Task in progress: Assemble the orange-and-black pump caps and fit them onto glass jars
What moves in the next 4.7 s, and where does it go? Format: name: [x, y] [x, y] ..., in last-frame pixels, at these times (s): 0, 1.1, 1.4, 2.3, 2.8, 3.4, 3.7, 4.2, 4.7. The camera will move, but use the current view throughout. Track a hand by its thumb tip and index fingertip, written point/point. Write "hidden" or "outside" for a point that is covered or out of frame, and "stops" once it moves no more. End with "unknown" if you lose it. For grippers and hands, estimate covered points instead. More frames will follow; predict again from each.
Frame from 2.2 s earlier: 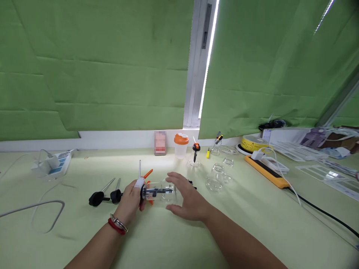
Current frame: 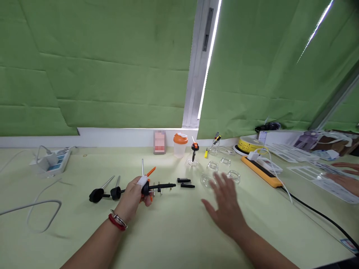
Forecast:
black pump cap with metal spout: [145, 188] [155, 197] [157, 195] [156, 195] [155, 195] [156, 198] stops
orange pump lever: [150, 173] [161, 215] [163, 213] [162, 211] [162, 211] [159, 219] stops
black pump tube: [167, 185] [171, 195] [170, 194] [170, 193] [170, 193] [186, 187] [187, 185] [189, 185] [189, 194]
left hand: [147, 176]/[150, 185] [164, 201]/[155, 206] [165, 199]/[157, 206] [164, 196]/[156, 206] [164, 195]/[154, 203] [163, 201]/[153, 208] [164, 204]/[153, 208] [165, 204]/[154, 210] [165, 203]/[158, 211]
right hand: [206, 198]/[209, 181] [172, 197]/[169, 197] [170, 197]/[167, 191] [170, 197]/[168, 192] [170, 196]/[168, 192] [184, 190]/[184, 191] [186, 185]/[187, 187] [192, 178]/[196, 184] [190, 201]/[191, 195]

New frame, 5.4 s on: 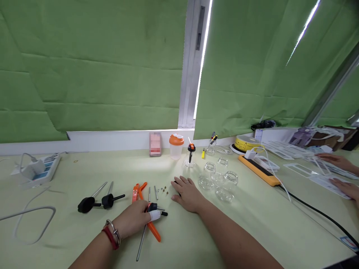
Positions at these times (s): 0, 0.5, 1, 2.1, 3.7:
black pump cap with metal spout: [153, 208] [153, 205] [159, 206] [158, 241] [162, 190]
orange pump lever: [154, 231] [153, 230] [155, 227] [136, 248] [134, 200]
left hand: [161, 212]/[149, 218] [160, 210]/[152, 216] [164, 216]/[161, 216] outside/[153, 251] [131, 186]/[130, 188]
right hand: [173, 197]/[171, 182] [173, 194]/[170, 191] [165, 212]/[169, 212] [162, 189]/[165, 192] [169, 187]/[165, 189]

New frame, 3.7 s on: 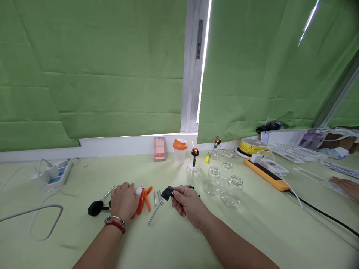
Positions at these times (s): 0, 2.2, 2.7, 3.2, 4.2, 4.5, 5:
black pump cap with metal spout: [167, 194] hidden [80, 207] stops
clear glass jar: [194, 164] hidden [156, 255] [148, 242] [145, 238] stops
black pump cap with orange lever and metal spout: [195, 152] [197, 145] [159, 210] [151, 206] [147, 205] [146, 204] [144, 203]
black pump tube: [194, 162] hidden [155, 252] [148, 247] [145, 242] stops
left hand: [137, 189]/[136, 192] [98, 188]/[93, 193] [165, 234]/[168, 189] [156, 208]/[160, 200] [155, 201]/[157, 198] [154, 200]/[157, 197] [151, 199]/[154, 196]
right hand: [173, 191]/[169, 192] [194, 148]/[198, 143] [156, 216]/[156, 204] [177, 187]/[178, 201] [173, 193]/[175, 197] [173, 195]/[175, 193] [176, 193]/[175, 193]

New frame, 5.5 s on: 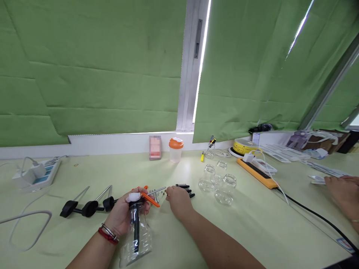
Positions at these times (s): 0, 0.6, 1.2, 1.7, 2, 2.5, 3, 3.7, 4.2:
clear glass jar: [136, 235] [136, 234] [149, 216] [160, 204] [158, 199] [160, 199] [160, 201] [246, 212] [222, 208]
black pump cap with orange lever and metal spout: [136, 200] [136, 200] [132, 196] [142, 202] [137, 201] [140, 201] [138, 201] [130, 196] [132, 199]
black pump tube: [136, 235] [136, 234] [149, 215] [159, 204] [159, 199] [162, 199] [159, 202] [151, 190] [153, 195]
left hand: [144, 195]/[147, 193] [144, 195]/[147, 192] [136, 188]/[136, 184] [149, 190]/[146, 200] [145, 189]/[143, 202] [144, 186]/[142, 199] [144, 187]/[141, 200] [134, 186]/[130, 197] [136, 188]/[131, 200]
right hand: [170, 196]/[168, 197] [168, 196]/[165, 197] [164, 199]/[159, 211] [164, 203]/[166, 193] [165, 211]/[167, 181] [174, 189]/[167, 185] [164, 212]/[164, 189] [239, 227]/[251, 208] [220, 224]/[225, 201]

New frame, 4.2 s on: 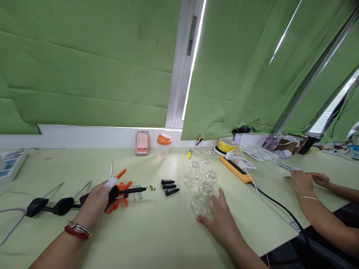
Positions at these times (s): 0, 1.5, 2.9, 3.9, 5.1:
clear glass jar: [203, 201] [194, 176] stops
black pump cap with orange lever and metal spout: [113, 194] [140, 202] [135, 196] stops
black pump tube: [136, 190] [159, 204] [152, 193] stops
left hand: [119, 183]/[112, 195] [147, 209]/[147, 195] [142, 198]/[138, 201] stops
right hand: [201, 216]/[207, 195] [159, 198]/[156, 212] [154, 196]/[150, 191] stops

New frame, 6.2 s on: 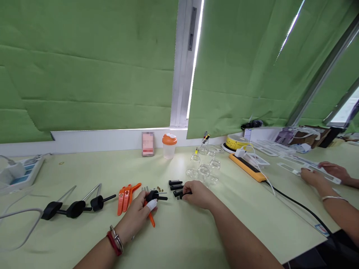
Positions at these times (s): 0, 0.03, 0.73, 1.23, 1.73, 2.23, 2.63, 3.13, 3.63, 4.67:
black pump cap with orange lever and metal spout: [152, 197] [152, 197] [154, 196] [155, 197] [154, 198] [154, 198] [153, 198] [154, 198] [153, 196] [130, 183]
black pump tube: [185, 194] [185, 194] [177, 202] [174, 200] [180, 195] [179, 195] [178, 195] [178, 195] [172, 195] [181, 190]
left hand: [157, 199]/[155, 199] [157, 199]/[156, 199] [158, 200]/[159, 197] [158, 201]/[159, 198] [157, 201]/[158, 198] [157, 202]/[157, 201] [157, 202]/[158, 201] [157, 203]/[157, 203] [156, 200]/[156, 197] [135, 183]/[133, 183]
right hand: [185, 198]/[185, 196] [185, 198]/[185, 195] [178, 204]/[178, 201] [176, 205]/[177, 203] [182, 199]/[181, 191] [178, 201]/[181, 191] [177, 201]/[180, 193] [176, 201]/[178, 187] [166, 200]/[169, 179] [154, 213]/[152, 194]

